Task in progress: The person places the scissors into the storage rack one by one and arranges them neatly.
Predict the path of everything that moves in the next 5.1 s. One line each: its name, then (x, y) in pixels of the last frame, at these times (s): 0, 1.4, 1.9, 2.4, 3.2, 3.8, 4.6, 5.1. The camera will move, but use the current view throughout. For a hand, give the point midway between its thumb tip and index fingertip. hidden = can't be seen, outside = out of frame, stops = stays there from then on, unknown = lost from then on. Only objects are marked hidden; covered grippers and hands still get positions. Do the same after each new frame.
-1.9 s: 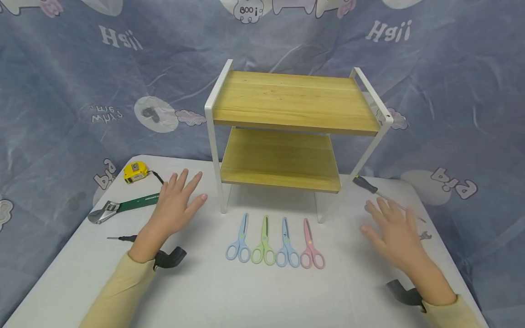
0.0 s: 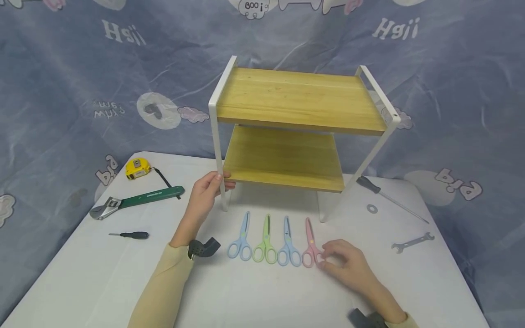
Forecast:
pink scissors: (313, 247) (315, 244) (316, 245) (319, 252) (318, 255) (316, 253) (323, 245) (325, 233)
right hand: (327, 261) (330, 258) (330, 257) (333, 262) (329, 270) (327, 269) (331, 255) (336, 246)

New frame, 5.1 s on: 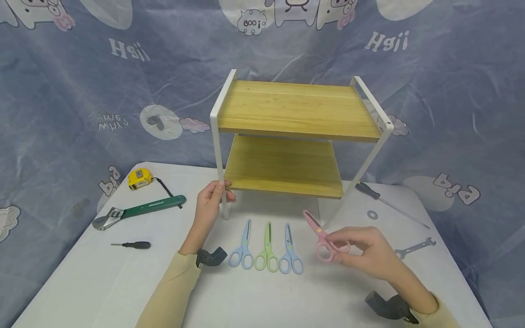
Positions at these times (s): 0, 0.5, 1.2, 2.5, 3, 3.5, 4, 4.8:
pink scissors: (324, 238) (318, 213) (295, 140) (245, 105) (240, 110) stops
right hand: (336, 250) (337, 229) (306, 160) (242, 113) stops

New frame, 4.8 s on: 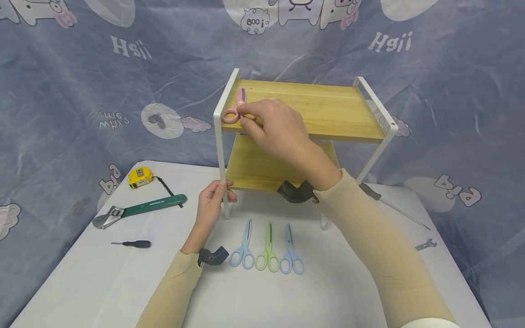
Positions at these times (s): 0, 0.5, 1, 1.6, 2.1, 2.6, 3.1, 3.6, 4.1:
right hand: (244, 116) (245, 118) (246, 117) (247, 117) (248, 116) (254, 130) (275, 199) (292, 247) (298, 258)

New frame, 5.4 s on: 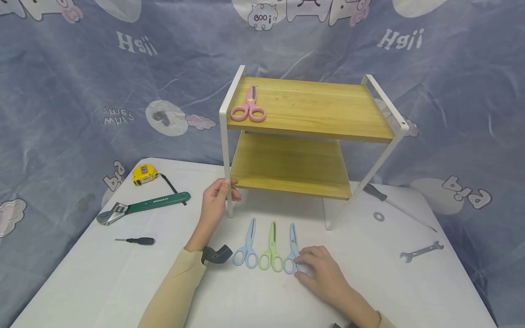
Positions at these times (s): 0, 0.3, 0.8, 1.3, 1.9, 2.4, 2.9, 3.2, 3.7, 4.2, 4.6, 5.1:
light blue scissors: (294, 252) (294, 252) (300, 253) (302, 254) (306, 256) (306, 256) (305, 254) stops
right hand: (302, 269) (302, 267) (309, 265) (311, 261) (310, 267) (306, 270) (306, 268) (307, 268) stops

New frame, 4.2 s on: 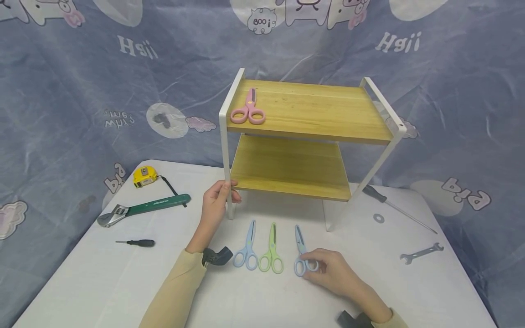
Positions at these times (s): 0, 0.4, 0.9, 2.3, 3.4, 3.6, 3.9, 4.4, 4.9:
light blue scissors: (303, 254) (303, 254) (303, 254) (329, 212) (297, 114) (290, 105) (285, 102) (284, 107) (283, 108)
right hand: (308, 268) (307, 268) (308, 266) (344, 227) (305, 125) (296, 112) (289, 107) (288, 112) (286, 114)

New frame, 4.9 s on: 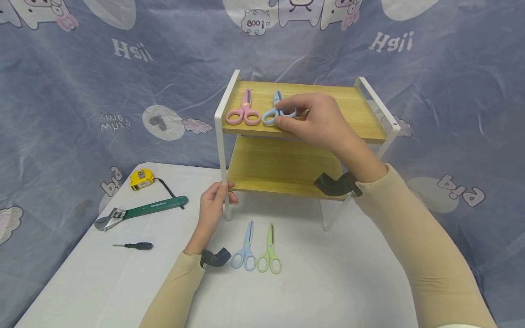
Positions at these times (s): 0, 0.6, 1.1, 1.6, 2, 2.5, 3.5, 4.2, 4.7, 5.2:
right hand: (281, 115) (281, 117) (281, 117) (281, 117) (281, 117) (282, 117) (301, 133) (293, 216) (285, 243) (283, 252)

